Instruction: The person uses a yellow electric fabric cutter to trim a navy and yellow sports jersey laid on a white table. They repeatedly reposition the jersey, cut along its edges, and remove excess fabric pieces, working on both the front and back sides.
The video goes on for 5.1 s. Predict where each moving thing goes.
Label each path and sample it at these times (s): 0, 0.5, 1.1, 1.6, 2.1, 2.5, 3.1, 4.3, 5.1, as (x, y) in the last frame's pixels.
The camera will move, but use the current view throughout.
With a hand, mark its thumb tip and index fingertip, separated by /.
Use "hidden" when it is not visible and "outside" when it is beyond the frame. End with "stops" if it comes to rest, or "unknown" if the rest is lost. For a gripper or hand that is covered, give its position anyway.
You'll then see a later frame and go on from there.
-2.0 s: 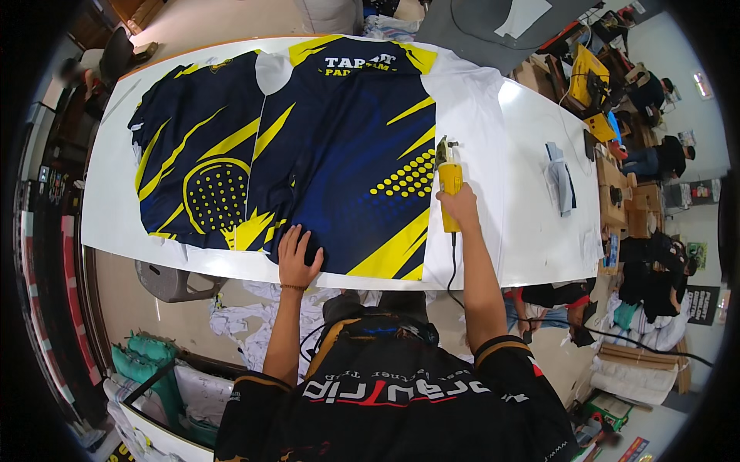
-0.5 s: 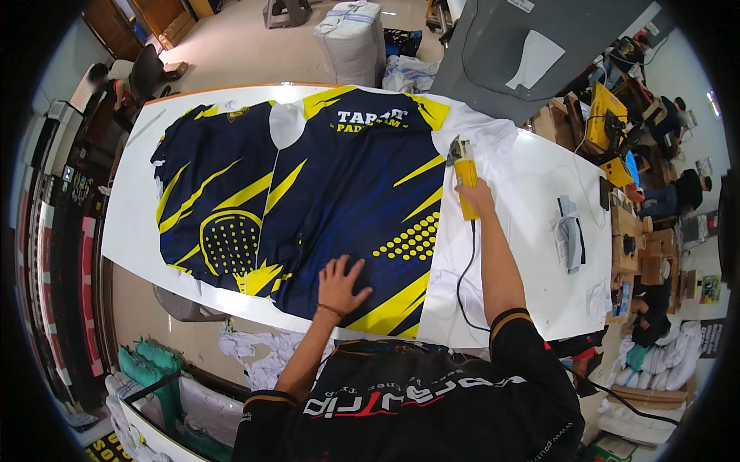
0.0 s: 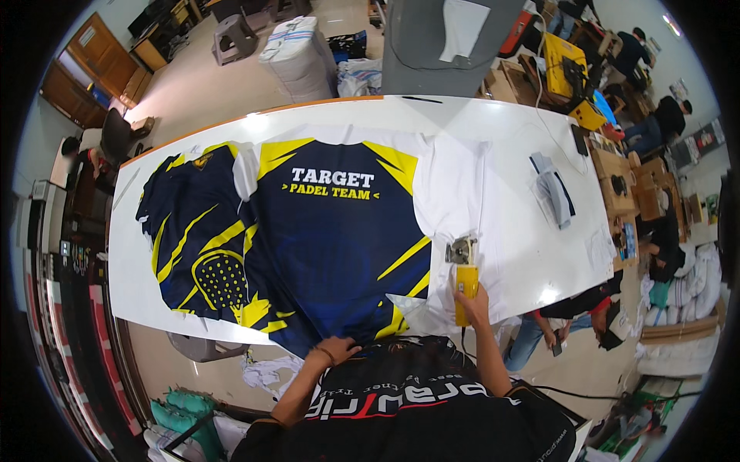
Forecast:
yellow electric fabric cutter: (466, 280) (457, 308) (456, 300) (458, 290) (458, 289) (454, 285) (440, 279) (421, 238) (428, 181)
navy and yellow jersey back panel with lettering: (335, 243) (333, 248) (329, 260) stops
left hand: (360, 351)/(353, 343) (333, 271)/(293, 241) (335, 249)/(315, 227) (399, 336)/(403, 315) (401, 335)/(405, 325) (400, 334)/(406, 323) (403, 333)/(409, 323) stops
right hand: (456, 293)/(463, 284) (447, 324)/(459, 315) (455, 319)/(469, 305) (457, 305)/(471, 291) (458, 304)/(470, 288) (455, 300)/(467, 284) (438, 294)/(455, 283) (416, 250)/(438, 253) (421, 187)/(441, 194)

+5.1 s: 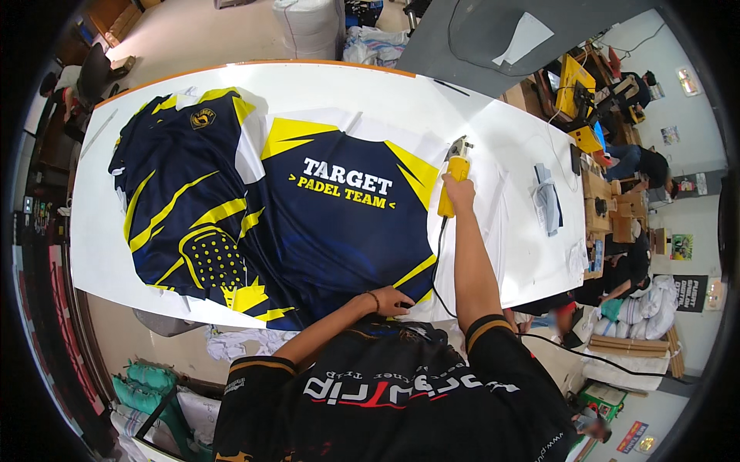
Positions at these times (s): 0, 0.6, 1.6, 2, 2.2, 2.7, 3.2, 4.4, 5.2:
yellow electric fabric cutter: (456, 172) (479, 249) (488, 282) (491, 277) (500, 258) (521, 248) stops
navy and yellow jersey back panel with lettering: (341, 237) (335, 231) (334, 259) (339, 262) (340, 261) (341, 257) (392, 233) (536, 160) (481, 193)
navy and yellow jersey front panel with crest: (191, 210) (191, 210) (191, 210) (191, 210) (191, 210) (191, 210) (232, 220) (278, 103) (278, 186)
white excess fabric strip: (488, 208) (508, 251) hidden hidden hidden hidden hidden hidden hidden
left hand: (408, 314)/(413, 304) (398, 310)/(404, 301) (414, 297)/(410, 286) (372, 264)/(345, 237) (397, 301)/(387, 279) (368, 297)/(367, 290) (463, 304)/(459, 303) unknown
right hand: (443, 175)/(457, 185) (472, 254)/(467, 256) (483, 292)/(486, 288) (486, 281)/(486, 280) (497, 261)/(494, 263) (472, 259)/(473, 260) (425, 276)/(414, 258) (642, 157)/(635, 142) (537, 253)/(534, 244)

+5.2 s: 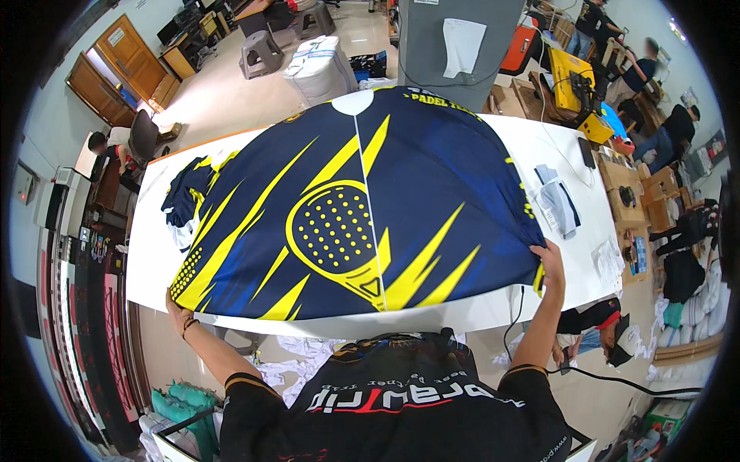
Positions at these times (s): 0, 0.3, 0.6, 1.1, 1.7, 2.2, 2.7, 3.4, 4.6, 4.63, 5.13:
yellow electric fabric cutter: (520, 249) (520, 249) (520, 249) (523, 241) (562, 263) (491, 277) (494, 297) (414, 362) (386, 371) (386, 371) (384, 363)
navy and yellow jersey back panel with lettering: (453, 196) (440, 197) (437, 204) (439, 217) stops
navy and yellow jersey front panel with crest: (283, 219) (274, 221) (273, 226) (276, 223) (274, 226) (275, 225) (280, 230) (281, 244) stops
left hand: (168, 287)/(176, 280) (166, 301)/(172, 297) (201, 291)/(192, 302) (320, 276)/(300, 257) (330, 306)/(298, 272) (329, 313)/(295, 276) (338, 326)/(298, 292) (318, 308)/(289, 281) (309, 320)/(292, 295) stops
right hand: (532, 247)/(530, 240) (518, 254)/(519, 243) (543, 255)/(544, 254) (514, 250)/(517, 253) (552, 270)/(558, 266) (474, 296)/(490, 277) (480, 313)/(500, 295) (410, 377)/(431, 358) (388, 385)/(411, 365) (388, 384)/(411, 365) (386, 372)/(410, 355)

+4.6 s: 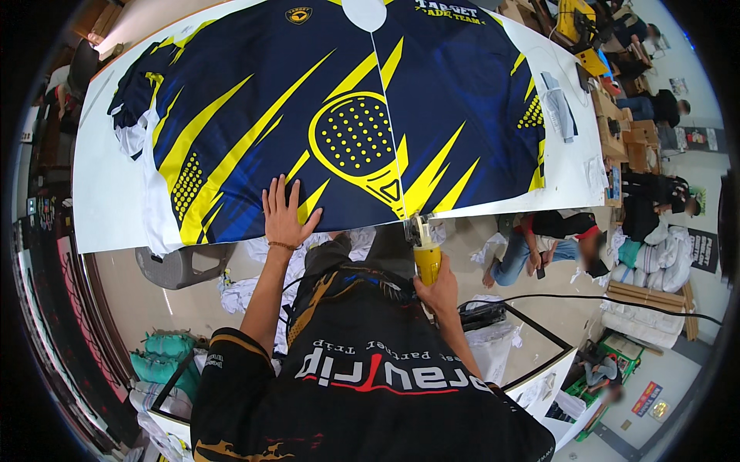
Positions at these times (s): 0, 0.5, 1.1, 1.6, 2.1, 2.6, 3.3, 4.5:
yellow electric fabric cutter: (427, 261) (427, 250) (427, 247) (424, 228) (422, 197) (416, 153) (407, 95) (412, 65)
navy and yellow jersey front panel with crest: (277, 125) (277, 125) (277, 125) (277, 125) (277, 125) (277, 125) (277, 125) (271, 104)
left hand: (318, 209)/(296, 181) (318, 206)/(297, 178) (318, 205)/(297, 178) (318, 205)/(297, 180) (318, 206)/(298, 180) (319, 207)/(300, 183) (321, 210)/(301, 186) (301, 138)/(275, 120)
right hand: (417, 277)/(439, 253) (415, 263)/(439, 242) (416, 259)/(439, 239) (415, 242)/(437, 223) (413, 212)/(433, 195) (407, 170)/(429, 154) (398, 109)/(419, 97) (405, 71)/(411, 68)

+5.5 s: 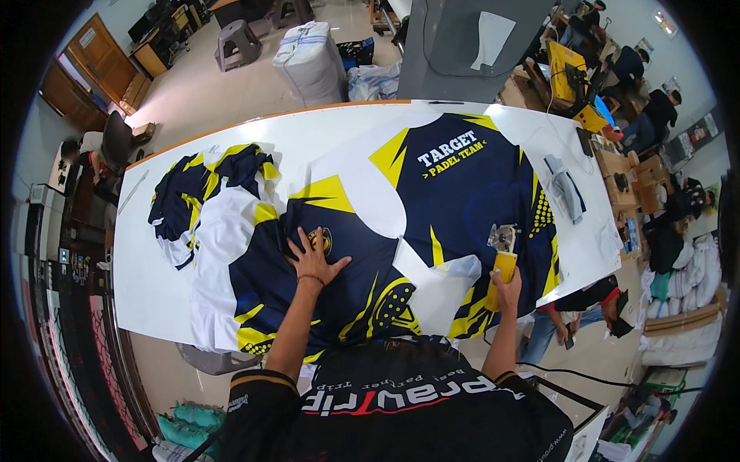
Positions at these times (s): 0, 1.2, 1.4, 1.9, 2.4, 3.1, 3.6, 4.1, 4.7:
yellow electric fabric cutter: (503, 266) (440, 315) (435, 309) (426, 293) (429, 287) (435, 265) (430, 241) (418, 217) (395, 193)
navy and yellow jersey front panel with crest: (318, 271) (322, 292) (319, 293) stops
left hand: (351, 262)/(318, 229) (380, 308)/(374, 307) (369, 308)/(365, 306) (371, 310)/(367, 307) stops
right hand: (494, 273)/(504, 266) (433, 331)/(453, 313) (425, 324)/(447, 308) (415, 306)/(438, 294) (417, 300)/(441, 290) (429, 281)/(447, 264) (430, 257)/(444, 237) (421, 233)/(429, 211) (400, 209)/(405, 182)

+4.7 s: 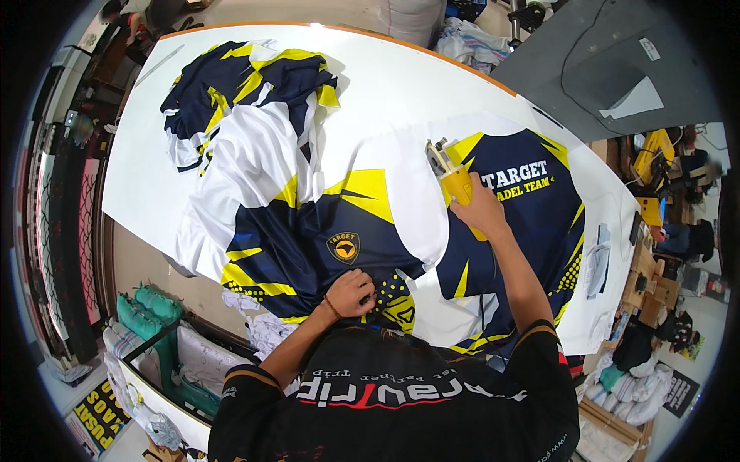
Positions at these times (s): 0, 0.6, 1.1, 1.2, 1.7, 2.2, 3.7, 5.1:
yellow electric fabric cutter: (457, 185) (437, 144) (527, 312) (530, 335) (524, 385) (518, 377) (518, 315) (568, 246)
navy and yellow jersey back panel with lettering: (526, 231) (526, 231) (526, 231) (526, 231) (523, 250) (432, 186) (401, 230) (441, 210)
navy and yellow jersey front panel with crest: (326, 256) (321, 250) (263, 232) (243, 194) (262, 189) stops
left hand: (372, 297)/(369, 294) (376, 277)/(365, 260) (221, 182)/(214, 166) (180, 155)/(177, 149) (466, 283)/(490, 270) (371, 143)/(369, 139) (387, 225)/(364, 206) (425, 209)/(417, 170)
right hand: (454, 206)/(472, 179) (433, 160)/(445, 149) (515, 321)/(522, 313) (519, 340)/(526, 334) (517, 386)/(521, 381) (513, 383)/(516, 380) (511, 319)/(512, 314) (561, 248)/(560, 246)

